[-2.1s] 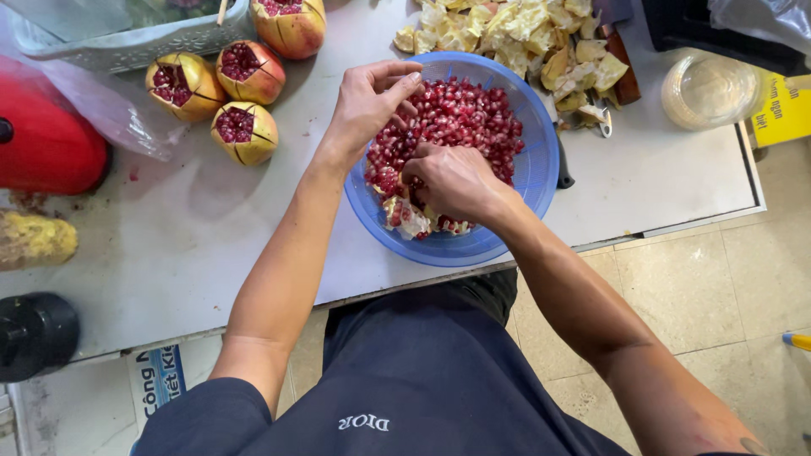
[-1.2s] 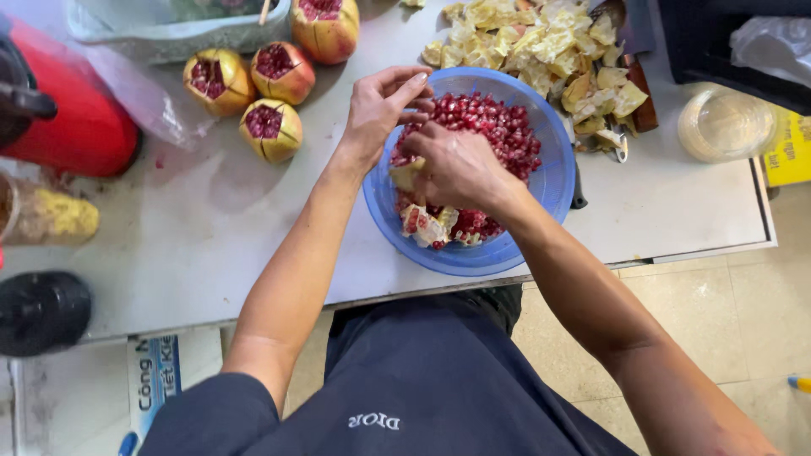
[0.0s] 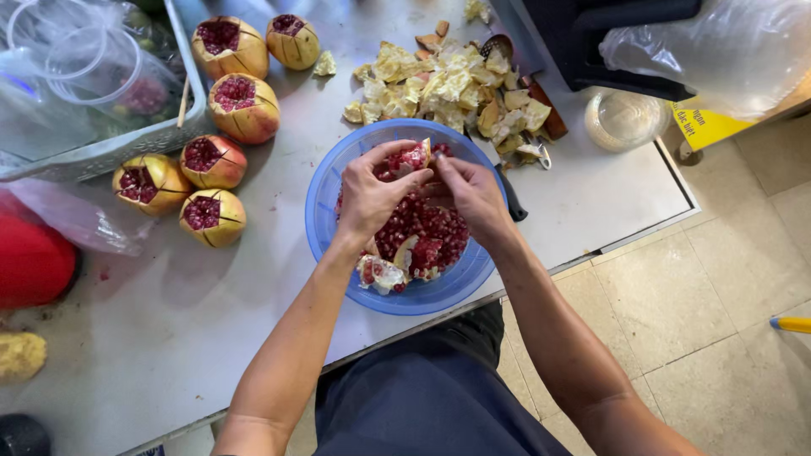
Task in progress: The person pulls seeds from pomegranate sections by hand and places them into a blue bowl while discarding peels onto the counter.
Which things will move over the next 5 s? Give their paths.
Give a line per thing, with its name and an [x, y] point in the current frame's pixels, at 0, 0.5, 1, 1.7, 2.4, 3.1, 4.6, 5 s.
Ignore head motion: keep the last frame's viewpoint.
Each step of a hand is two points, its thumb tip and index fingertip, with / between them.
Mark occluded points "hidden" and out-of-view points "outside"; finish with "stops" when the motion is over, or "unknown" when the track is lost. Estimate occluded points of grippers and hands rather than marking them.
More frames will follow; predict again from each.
pomegranate section with red seeds and pale pith: [411, 157] [404, 151] [402, 162] [406, 157] [398, 155] [400, 173] [381, 169] [395, 185]
yellow piece of pomegranate rind: hidden hidden hidden hidden hidden [422, 148] [481, 115] [481, 115]
left hand: [423, 175]/[413, 145] [392, 131]/[394, 147] [383, 126]/[395, 149] [396, 131]/[392, 144] [385, 127]/[391, 146] [409, 155]/[417, 144] [357, 121]/[388, 155] [393, 132]/[408, 171]
right hand: [443, 159]/[422, 164] [417, 158]/[413, 143] [425, 156]/[411, 156] [425, 157]/[431, 143] [418, 158]/[413, 148] [442, 136]/[430, 141] [392, 176]/[393, 157] [410, 151]/[410, 149]

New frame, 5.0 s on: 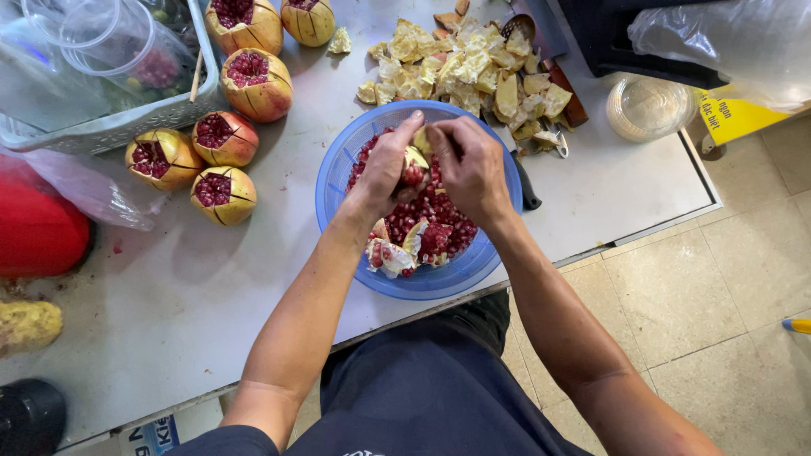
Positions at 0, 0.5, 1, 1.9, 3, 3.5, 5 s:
pomegranate section with red seeds and pale pith: [413, 167] [417, 142] [414, 152] [418, 145] [425, 143] [422, 145] [418, 140]
left hand: [413, 112]/[428, 153] [399, 114]/[420, 131] [413, 115]/[415, 149] [405, 116]/[423, 134] [409, 142]/[419, 129] [403, 150]/[412, 131] [402, 140]/[412, 123]
right hand: [431, 131]/[431, 129] [446, 137]/[444, 121] [426, 150]/[424, 138] [464, 115]/[462, 108] [435, 143]/[434, 130] [451, 138]/[435, 129] [435, 141]/[432, 132]

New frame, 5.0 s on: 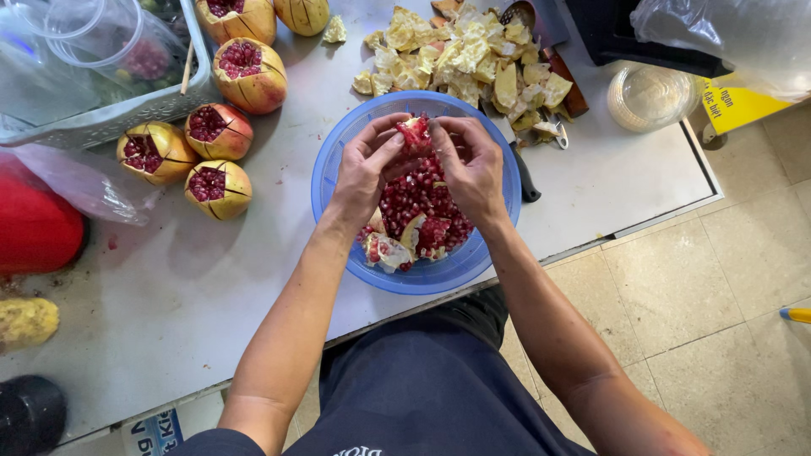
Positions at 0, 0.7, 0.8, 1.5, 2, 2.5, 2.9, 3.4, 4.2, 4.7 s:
left hand: [398, 135]/[408, 117] [401, 139]/[414, 116] [396, 133]/[409, 117] [391, 129]/[405, 118] [402, 140]/[400, 112] [405, 141]/[400, 117] [408, 142]/[409, 121] [401, 140]/[404, 123] [389, 132]/[404, 132] [391, 136]/[405, 134]

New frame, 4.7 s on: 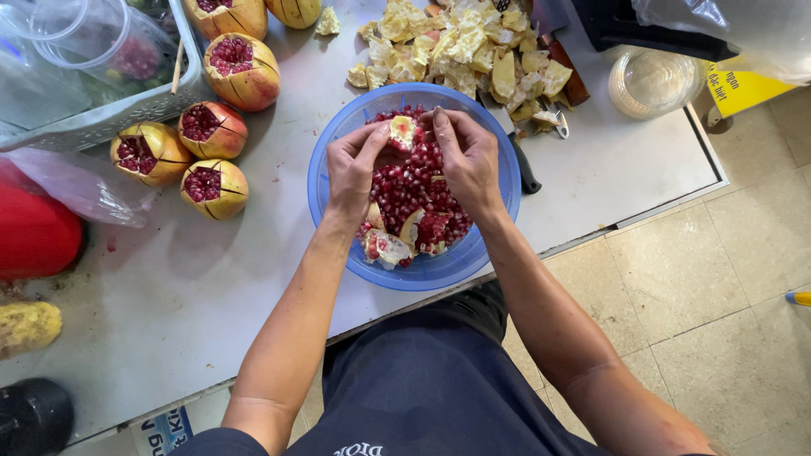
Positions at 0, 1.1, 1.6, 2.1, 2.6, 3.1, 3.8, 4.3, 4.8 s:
pomegranate section with red seeds and pale pith: [402, 133] [398, 132] [400, 154] [391, 134] [407, 151] [404, 140] [394, 128] [417, 121] [413, 121]
left hand: [385, 130]/[400, 127] [391, 130]/[400, 123] [397, 141]/[407, 140] [385, 125]/[394, 124] [414, 146]/[416, 139] [392, 129]/[404, 122] [389, 126]/[395, 115] [404, 132]/[411, 116] [397, 125]/[407, 109]
right hand: [435, 118]/[421, 116] [415, 136]/[415, 120] [412, 146]/[408, 143] [436, 128]/[424, 124] [426, 129]/[421, 131] [459, 104]/[457, 90] [418, 138]/[412, 127] [430, 126]/[428, 124] [430, 123]/[423, 126]

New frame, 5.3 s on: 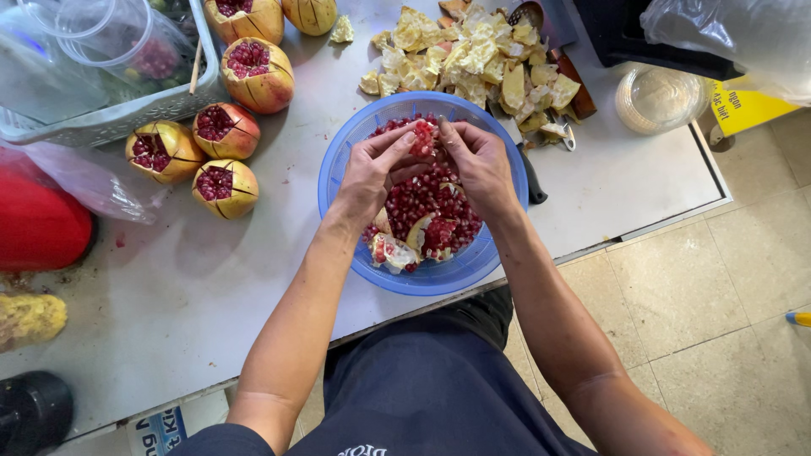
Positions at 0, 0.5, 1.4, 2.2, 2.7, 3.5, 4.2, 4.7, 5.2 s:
pomegranate section with red seeds and pale pith: [422, 137] [427, 142] [424, 145] [416, 135] [406, 128] [406, 111] hidden hidden hidden
pomegranate wedge with yellow rind: hidden hidden hidden hidden hidden [455, 190] [455, 190] [451, 197] [464, 206]
left hand: [408, 137]/[423, 124] [413, 143]/[424, 130] [414, 143]/[427, 128] [416, 148]/[415, 128] [397, 139]/[392, 123] [395, 117]/[392, 100] [429, 79]/[431, 71] [428, 159]/[423, 151] [409, 156]/[404, 151]
right hand: [445, 125]/[431, 137] [441, 128]/[433, 128] [444, 132]/[434, 127] [431, 136]/[428, 123] [437, 136]/[429, 127] [469, 122]/[462, 106] [458, 187]/[453, 174] [460, 211]/[447, 185] [471, 219]/[453, 195]

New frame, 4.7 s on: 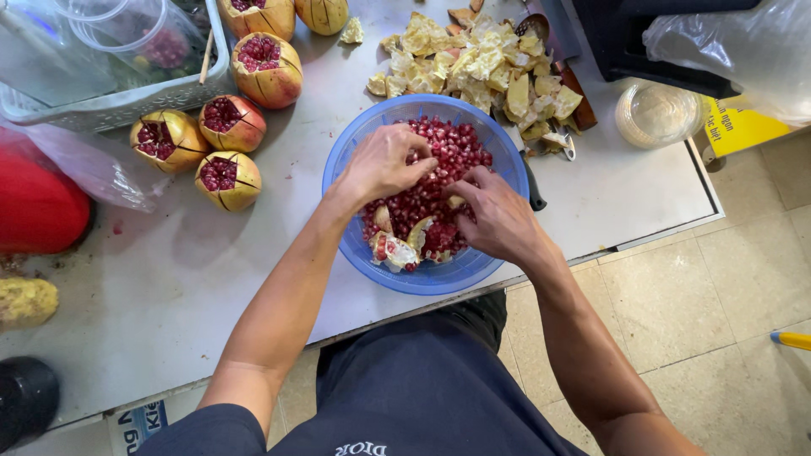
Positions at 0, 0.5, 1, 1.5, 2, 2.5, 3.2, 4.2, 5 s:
pomegranate wedge with yellow rind: [456, 203] [469, 212] [431, 161] [425, 118] [432, 134] [445, 134] [438, 133] [420, 127] [428, 128]
left hand: [433, 164]/[427, 156] [413, 161]/[409, 155] [422, 114]/[432, 142] [437, 131]/[430, 116] [417, 112]/[437, 115] [418, 116]/[430, 134] [432, 120]/[430, 135] [400, 104]/[410, 138] [418, 113]/[414, 128]
right hand: [462, 218]/[450, 191] [472, 226]/[456, 201] [438, 183]/[438, 136] [453, 138]/[446, 123] [443, 131]/[442, 122] [465, 128]/[446, 125] [441, 139]/[445, 121] [438, 146]/[435, 123] [424, 143]/[429, 130]

